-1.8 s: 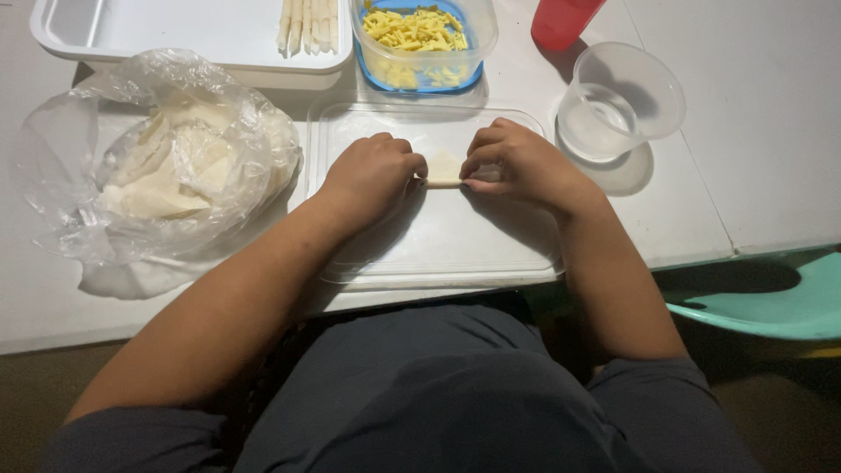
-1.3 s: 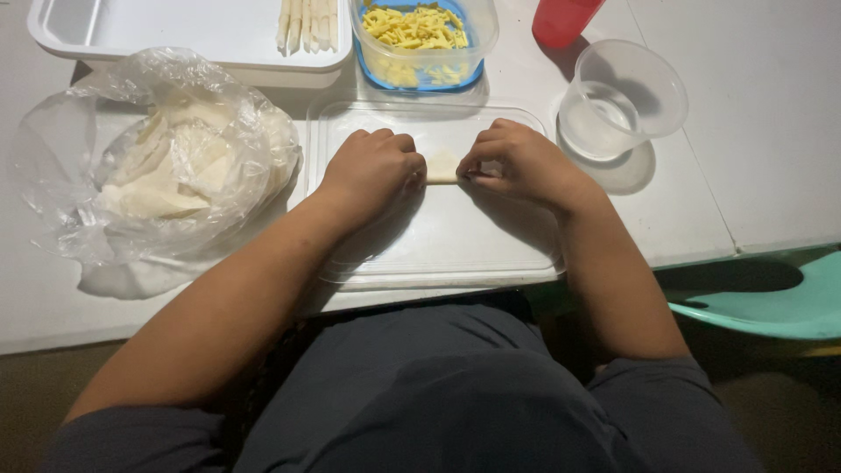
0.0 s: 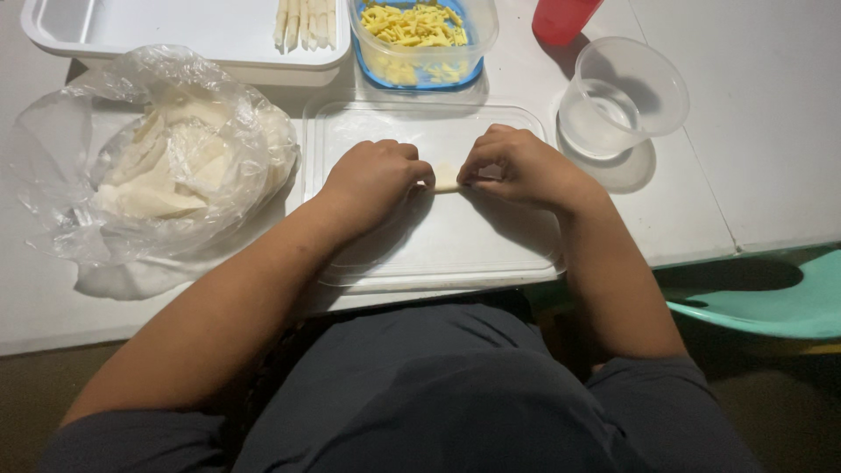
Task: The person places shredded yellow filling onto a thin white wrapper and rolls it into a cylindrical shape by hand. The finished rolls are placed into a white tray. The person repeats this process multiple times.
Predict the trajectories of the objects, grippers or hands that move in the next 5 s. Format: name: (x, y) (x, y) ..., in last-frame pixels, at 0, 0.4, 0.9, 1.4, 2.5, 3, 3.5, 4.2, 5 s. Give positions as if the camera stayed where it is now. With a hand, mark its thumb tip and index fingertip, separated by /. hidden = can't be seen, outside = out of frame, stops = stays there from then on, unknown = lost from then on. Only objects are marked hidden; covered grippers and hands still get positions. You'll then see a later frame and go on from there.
left hand: (412, 189)/(419, 188) (420, 192)/(435, 192) (420, 190)/(431, 192) (426, 193)/(436, 194) (425, 194)/(438, 189) (433, 193)/(438, 184) (431, 183)/(433, 182) (432, 179)/(431, 177) (431, 171)/(433, 168)
right hand: (470, 190)/(465, 183) (467, 191)/(465, 183) (598, 67)/(593, 72) (527, 86)/(502, 83) (484, 174)/(462, 145) (461, 189)/(459, 184) (459, 188)/(456, 177) stops

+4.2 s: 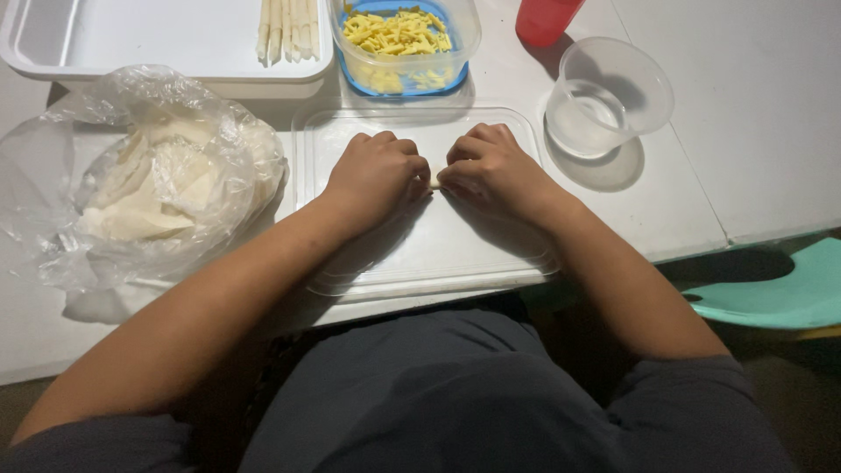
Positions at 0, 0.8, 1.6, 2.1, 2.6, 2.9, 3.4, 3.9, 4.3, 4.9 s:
rolled white wrapper with filling: (435, 185) (432, 179) (431, 172) (434, 168) (425, 172) (425, 168) (431, 160) (432, 170) (438, 135) (439, 132)
left hand: (419, 185)/(418, 183) (418, 177)/(419, 174) (423, 174)/(420, 168) (425, 168)/(416, 161) (427, 163)/(423, 167) (431, 155)/(432, 155) (420, 139)/(423, 155) (430, 154)/(435, 168) (427, 133)/(435, 134) (436, 134)/(437, 137)
right hand: (447, 191)/(448, 184) (448, 187)/(445, 180) (447, 179)/(443, 172) (443, 171)/(440, 163) (442, 176)/(444, 166) (442, 164)/(445, 155) (453, 162)/(450, 154) (456, 170)/(438, 141) (599, 87)/(589, 86) (479, 190)/(466, 122)

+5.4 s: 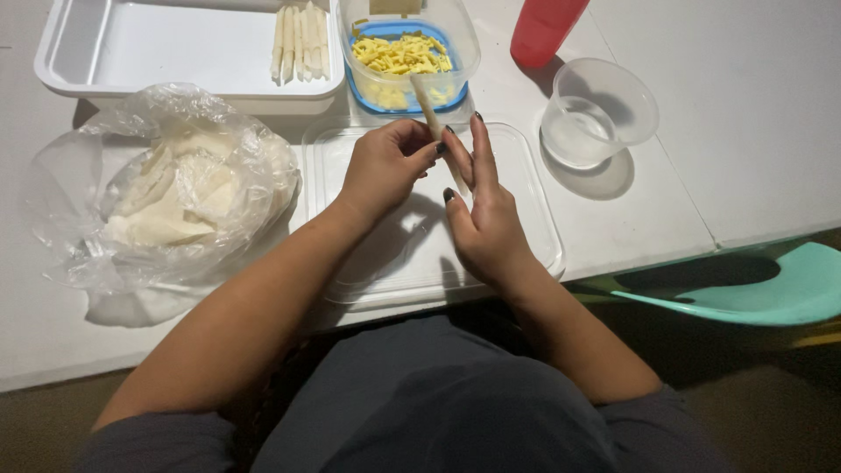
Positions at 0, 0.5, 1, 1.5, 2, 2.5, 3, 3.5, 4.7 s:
rolled white wrapper with filling: (440, 142) (443, 146) (442, 144) (445, 146) (388, 9) outside outside outside (294, 24)
left hand: (439, 148)/(437, 144) (439, 148)/(439, 136) (441, 154)/(441, 147) (442, 152)/(447, 151) (383, 40)/(382, 35) outside (272, 20)/(268, 15) (286, 11)/(272, 16) outside
right hand: (457, 200)/(480, 118) (466, 193)/(491, 109) (464, 198)/(486, 104) (477, 196)/(490, 108) (496, 176)/(495, 107) (525, 147)/(528, 99) (518, 149)/(522, 103) stops

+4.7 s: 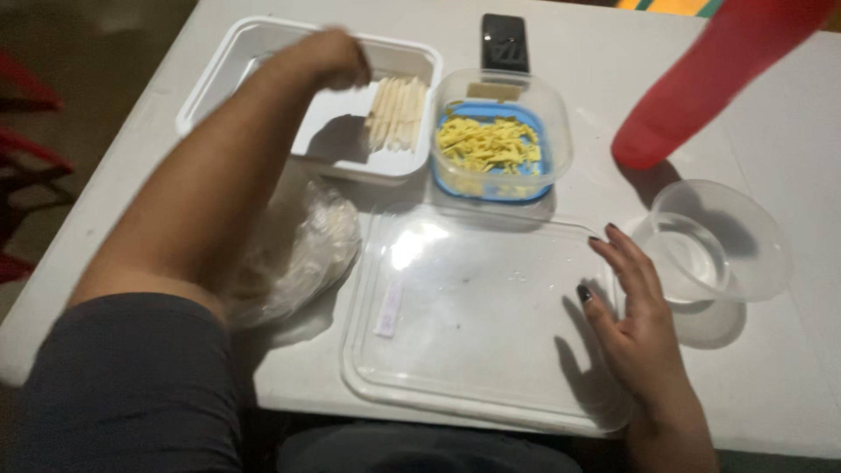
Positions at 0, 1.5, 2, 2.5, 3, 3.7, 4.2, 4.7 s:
flat thin white wrapper: hidden (251, 207) (499, 251) (513, 269) (496, 307) (497, 314) (505, 314) (502, 302)
left hand: (360, 82)/(360, 83) (244, 223)/(238, 194) (488, 236)/(494, 240) (472, 267)/(479, 246) (464, 314)/(487, 265) (470, 337)/(481, 310) (466, 345)/(496, 311) (467, 318)/(499, 296)
right hand: (586, 295)/(594, 243) (536, 329)/(529, 265) (524, 265)/(524, 253) (549, 297)/(532, 225) (529, 308)/(504, 262) (517, 340)/(502, 303) (532, 328)/(529, 311) (511, 129)/(501, 119)

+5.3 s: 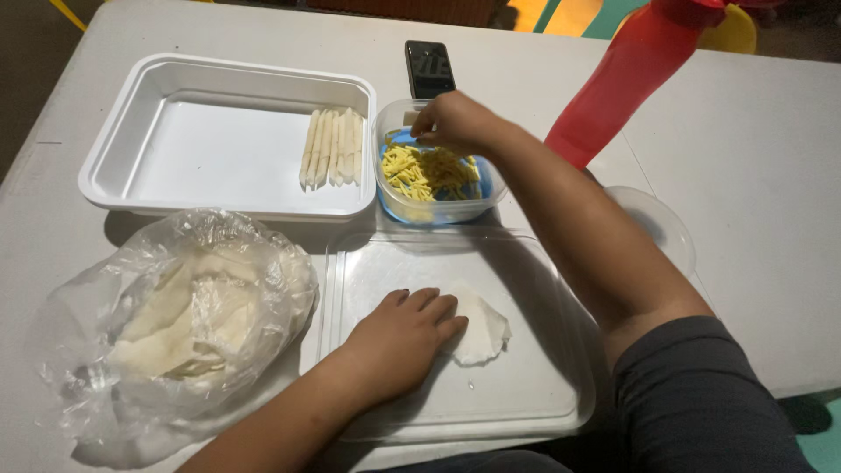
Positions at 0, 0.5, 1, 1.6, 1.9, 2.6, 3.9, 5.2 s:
clear tub of shredded yellow filling: (438, 163) (438, 163) (438, 163) (438, 163) (438, 163) (454, 141) (457, 152) (440, 163)
left hand: (432, 344)/(458, 319) (429, 345)/(455, 318) (431, 347)/(458, 317) (460, 367)/(483, 323) (458, 378)/(488, 340) (465, 387)/(492, 340) (461, 385)/(492, 342) (465, 386)/(500, 344)
right hand: (422, 141)/(415, 135) (417, 150)/(402, 157) (424, 167)/(410, 162) (431, 143)/(431, 136) (450, 145)/(438, 144) (509, 100)/(495, 87) (510, 120)/(486, 96) (447, 193)/(442, 188)

